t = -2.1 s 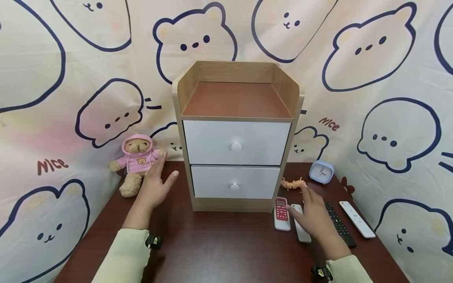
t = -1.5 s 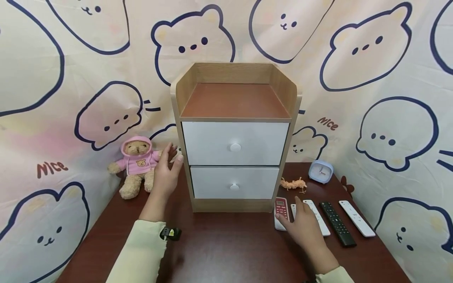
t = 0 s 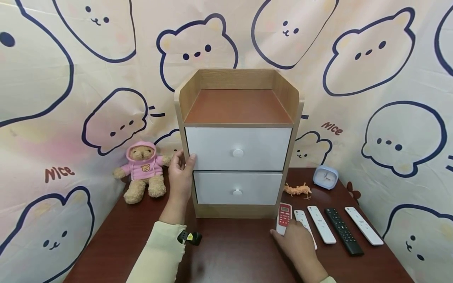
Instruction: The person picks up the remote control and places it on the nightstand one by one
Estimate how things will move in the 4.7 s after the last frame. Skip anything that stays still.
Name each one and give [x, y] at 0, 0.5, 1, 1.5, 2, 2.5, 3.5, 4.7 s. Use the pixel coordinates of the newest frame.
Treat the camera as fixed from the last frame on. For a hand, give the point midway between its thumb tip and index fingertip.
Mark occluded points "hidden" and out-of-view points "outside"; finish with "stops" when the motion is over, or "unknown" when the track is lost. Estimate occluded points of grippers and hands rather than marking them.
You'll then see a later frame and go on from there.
white remote with red button panel: [284, 219] [284, 219] [289, 213] [307, 185] [277, 156] [246, 120] [214, 99] [199, 102]
right hand: [278, 230] [279, 231] [287, 225] [305, 198] [277, 171] [245, 133] [211, 107] [194, 109]

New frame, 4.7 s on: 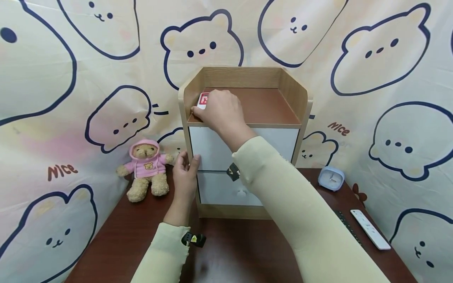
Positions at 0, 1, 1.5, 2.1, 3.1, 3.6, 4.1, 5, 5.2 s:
slim white remote: [316, 233] [316, 233] [316, 233] [316, 233] [316, 233] [316, 233] [319, 231] [325, 203] [318, 191]
right hand: [199, 108] [210, 118] [245, 183] [282, 219] [308, 243] [310, 244] [312, 241] [314, 216] [306, 205]

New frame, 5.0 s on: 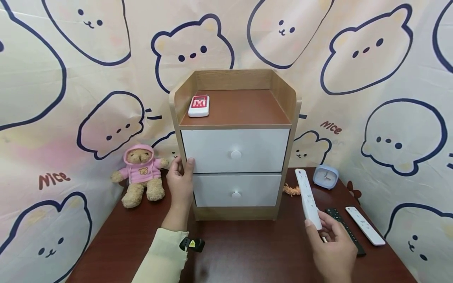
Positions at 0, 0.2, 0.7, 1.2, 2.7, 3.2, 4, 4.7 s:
slim white remote: [308, 199] [298, 186] [271, 128] [244, 96] [217, 103] stops
right hand: [308, 214] [299, 204] [273, 148] [243, 107] [213, 113] [212, 112] [213, 117] [230, 203]

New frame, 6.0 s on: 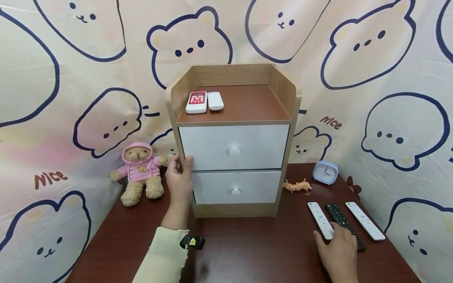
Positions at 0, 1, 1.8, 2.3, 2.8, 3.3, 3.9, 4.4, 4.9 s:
slim white remote: [321, 220] [321, 220] [313, 214] [313, 193] [286, 146] [251, 106] [241, 95] [232, 95] [232, 98]
right hand: [320, 230] [324, 233] [316, 226] [316, 211] [290, 166] [256, 122] [241, 100] [233, 101] [231, 104]

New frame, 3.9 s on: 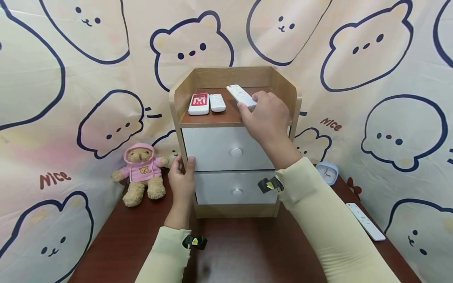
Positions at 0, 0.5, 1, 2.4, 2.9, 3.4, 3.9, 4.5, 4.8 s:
slim white remote: [242, 97] [234, 97] [233, 100] stops
right hand: [243, 101] [235, 102] [232, 106] [237, 133] [254, 206] [296, 223] [345, 233] [351, 241] [350, 242]

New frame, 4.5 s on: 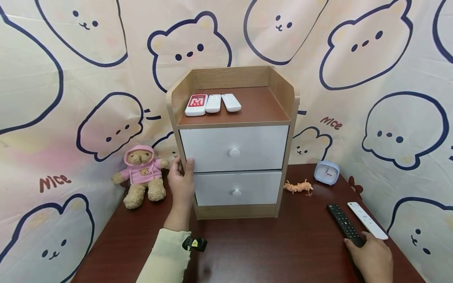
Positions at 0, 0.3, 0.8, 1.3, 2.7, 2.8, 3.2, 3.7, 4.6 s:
black remote: [345, 224] [345, 224] [333, 214] [322, 181] [247, 90] [247, 90] [246, 92] [245, 97] [244, 99]
right hand: [352, 241] [351, 241] [336, 226] [323, 199] [248, 101] [248, 102] [249, 107] stops

